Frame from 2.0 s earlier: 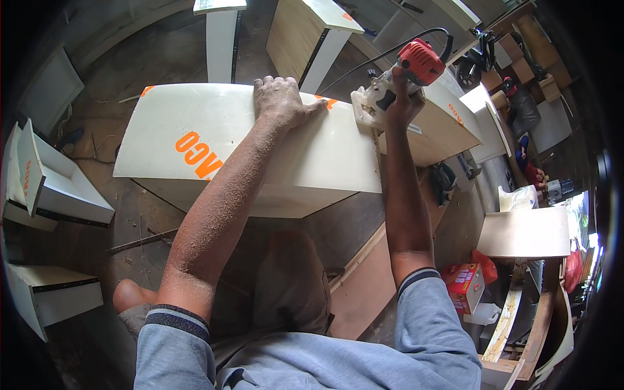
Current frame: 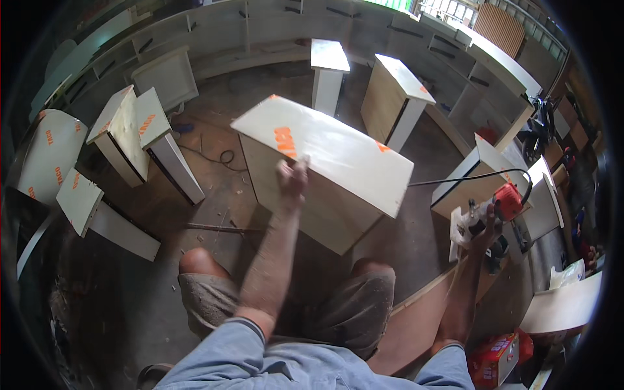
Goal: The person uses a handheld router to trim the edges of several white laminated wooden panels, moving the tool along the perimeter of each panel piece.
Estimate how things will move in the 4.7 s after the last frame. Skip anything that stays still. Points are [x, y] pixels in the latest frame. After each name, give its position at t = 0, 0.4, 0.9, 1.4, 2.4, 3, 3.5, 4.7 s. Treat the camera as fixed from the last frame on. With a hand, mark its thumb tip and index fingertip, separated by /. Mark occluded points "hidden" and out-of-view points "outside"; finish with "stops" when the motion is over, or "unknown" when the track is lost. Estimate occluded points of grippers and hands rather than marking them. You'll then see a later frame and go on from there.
red handheld trim router: [490, 214] [446, 185] [365, 168] [338, 176] [325, 149] [304, 106] [302, 92] [292, 71]
white laminated wooden drawer: [320, 168] [269, 160] stops
left hand: [303, 152]/[300, 162] [226, 124]/[229, 130] [230, 126]/[217, 134] [238, 124]/[220, 137] [241, 128]/[226, 136] [244, 130]/[228, 138] [246, 131]/[225, 137] [249, 117]/[229, 125]
right hand: [489, 205]/[489, 200] [452, 179]/[442, 174] [350, 172]/[354, 166] [317, 185]/[327, 173] [307, 157]/[320, 144] [291, 107]/[301, 101] [286, 93]/[298, 88] [275, 76]/[292, 67]

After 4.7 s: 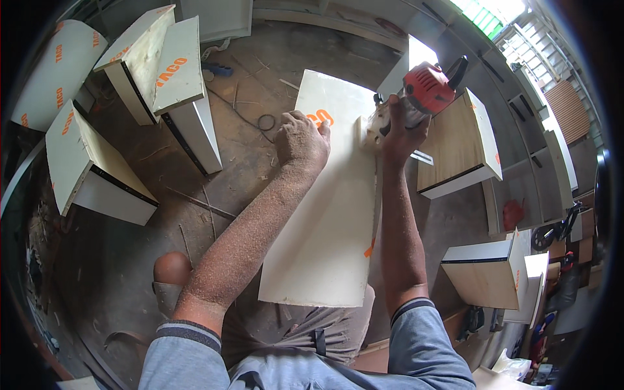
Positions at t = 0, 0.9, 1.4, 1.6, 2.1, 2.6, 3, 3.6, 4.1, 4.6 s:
red handheld trim router: [414, 100] [402, 62] [402, 58] [401, 56] [445, 100] [498, 235] [489, 251] [484, 263] [462, 289] [457, 290]
white laminated wooden drawer: [327, 193] [329, 190] [329, 189] [327, 188] [319, 188] [288, 170] [283, 171] [306, 228] [299, 226] [294, 226]
left hand: [326, 121]/[293, 118] [327, 123]/[291, 120] [328, 123]/[292, 121] [326, 123]/[290, 120] [323, 119]/[289, 112] [343, 132]/[303, 86] [331, 176]/[329, 121] [277, 254]/[338, 236] [389, 196]/[366, 171] [388, 196]/[361, 182]
right hand: [392, 96]/[415, 92] [386, 55]/[401, 61] [385, 52]/[399, 58] [383, 50]/[397, 56] [431, 94]/[441, 96] [493, 234]/[495, 230] [482, 249]/[488, 244] [479, 265]/[482, 253] [446, 294]/[459, 280] [435, 293]/[445, 277]

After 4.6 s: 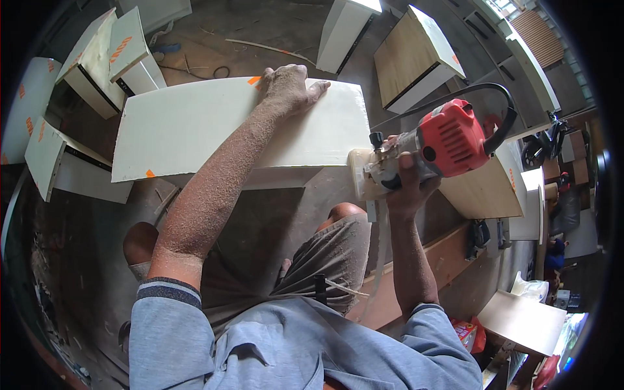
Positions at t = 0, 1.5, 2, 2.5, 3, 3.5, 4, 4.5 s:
red handheld trim router: [429, 149] [401, 61] [394, 49] [391, 45] [407, 56] [470, 131] [476, 170] [448, 155]
white laminated wooden drawer: [244, 135] [239, 130] [239, 131] [240, 128] [236, 129] [234, 131] [270, 112] [251, 106]
left hand: [327, 83]/[300, 80] [328, 87]/[306, 81] [329, 85]/[304, 84] [329, 84]/[303, 80] [290, 78]/[268, 66] [213, 121]/[215, 118] [230, 90]/[236, 85] [213, 49]/[223, 61]
right hand: [402, 153]/[410, 139] [382, 55]/[397, 52] [375, 42]/[391, 41] [373, 40]/[387, 38] [387, 55]/[406, 52] [465, 123]/[473, 124] [474, 163]/[479, 159] [439, 154]/[438, 144]

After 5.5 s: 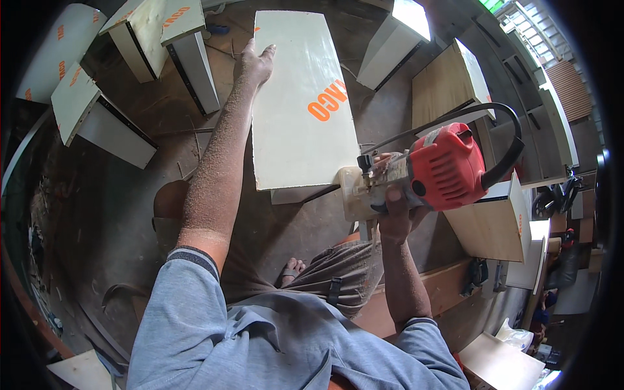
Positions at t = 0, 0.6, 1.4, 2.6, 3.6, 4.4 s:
red handheld trim router: [419, 174] [413, 140] [387, 56] outside outside outside
white laminated wooden drawer: [300, 102] [301, 104] [302, 103] [300, 87] [298, 77] [296, 79]
left hand: [275, 43]/[250, 38] [275, 45]/[249, 38] [277, 50]/[249, 42] [297, 64]/[255, 48] stops
right hand: [382, 190]/[411, 159] [388, 150]/[403, 131] [362, 59]/[384, 49] outside outside outside

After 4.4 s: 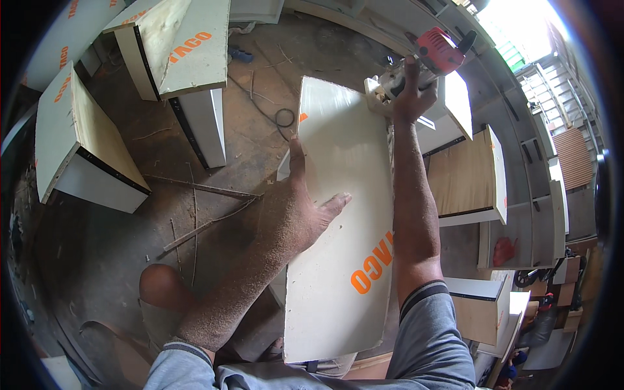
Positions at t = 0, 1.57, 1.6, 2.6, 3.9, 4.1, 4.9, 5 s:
red handheld trim router: [421, 66] [431, 328] [432, 328] [453, 326] [519, 325] [520, 331] [503, 346] [503, 348]
white laminated wooden drawer: [339, 216] [252, 210] [257, 212] [131, 296] hidden hidden hidden hidden
left hand: [339, 193]/[298, 138] [272, 126]/[242, 128] [270, 127]/[243, 130] [64, 193]/[65, 202] [446, 307]/[436, 306] [479, 300]/[468, 302] [493, 290]/[486, 293] [492, 293]/[486, 294]
right hand: [411, 56]/[417, 61] [433, 330]/[436, 324] [433, 330]/[436, 325] [461, 327]/[457, 320] [514, 322]/[519, 324] [515, 326]/[517, 332] [499, 342]/[503, 346] [497, 346]/[501, 348]

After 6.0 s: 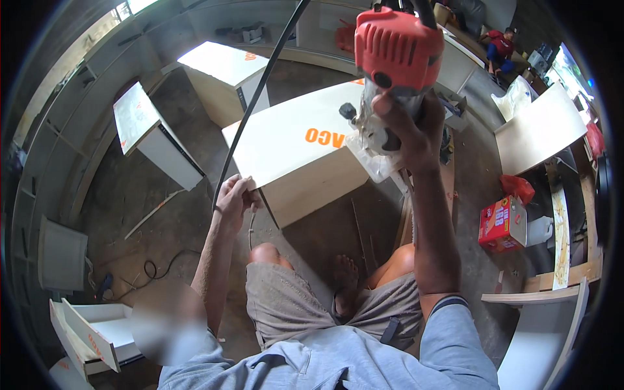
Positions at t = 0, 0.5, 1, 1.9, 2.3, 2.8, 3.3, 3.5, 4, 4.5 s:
red handheld trim router: [393, 78] [380, 51] outside [307, 27] [397, 78] [396, 112] [392, 111] [392, 110] [385, 103] [368, 88]
white laminated wooden drawer: [302, 146] [254, 181] [227, 211] [261, 182] [284, 171] [286, 169] [276, 177] [276, 178] [273, 178] [269, 177]
left hand: [249, 174]/[251, 183] [198, 220]/[199, 227] [184, 226]/[189, 237] [155, 159]/[149, 166] [254, 113]/[239, 116] [282, 109]/[260, 120] [281, 109]/[260, 118] [283, 109]/[262, 118] stops
right hand: [373, 103]/[383, 75] [367, 60]/[372, 48] outside [299, 8]/[292, 22] [389, 85]/[387, 77] [380, 124]/[388, 107] [380, 128]/[380, 109] [378, 124]/[378, 107] [372, 113]/[372, 97] [352, 96]/[363, 77]

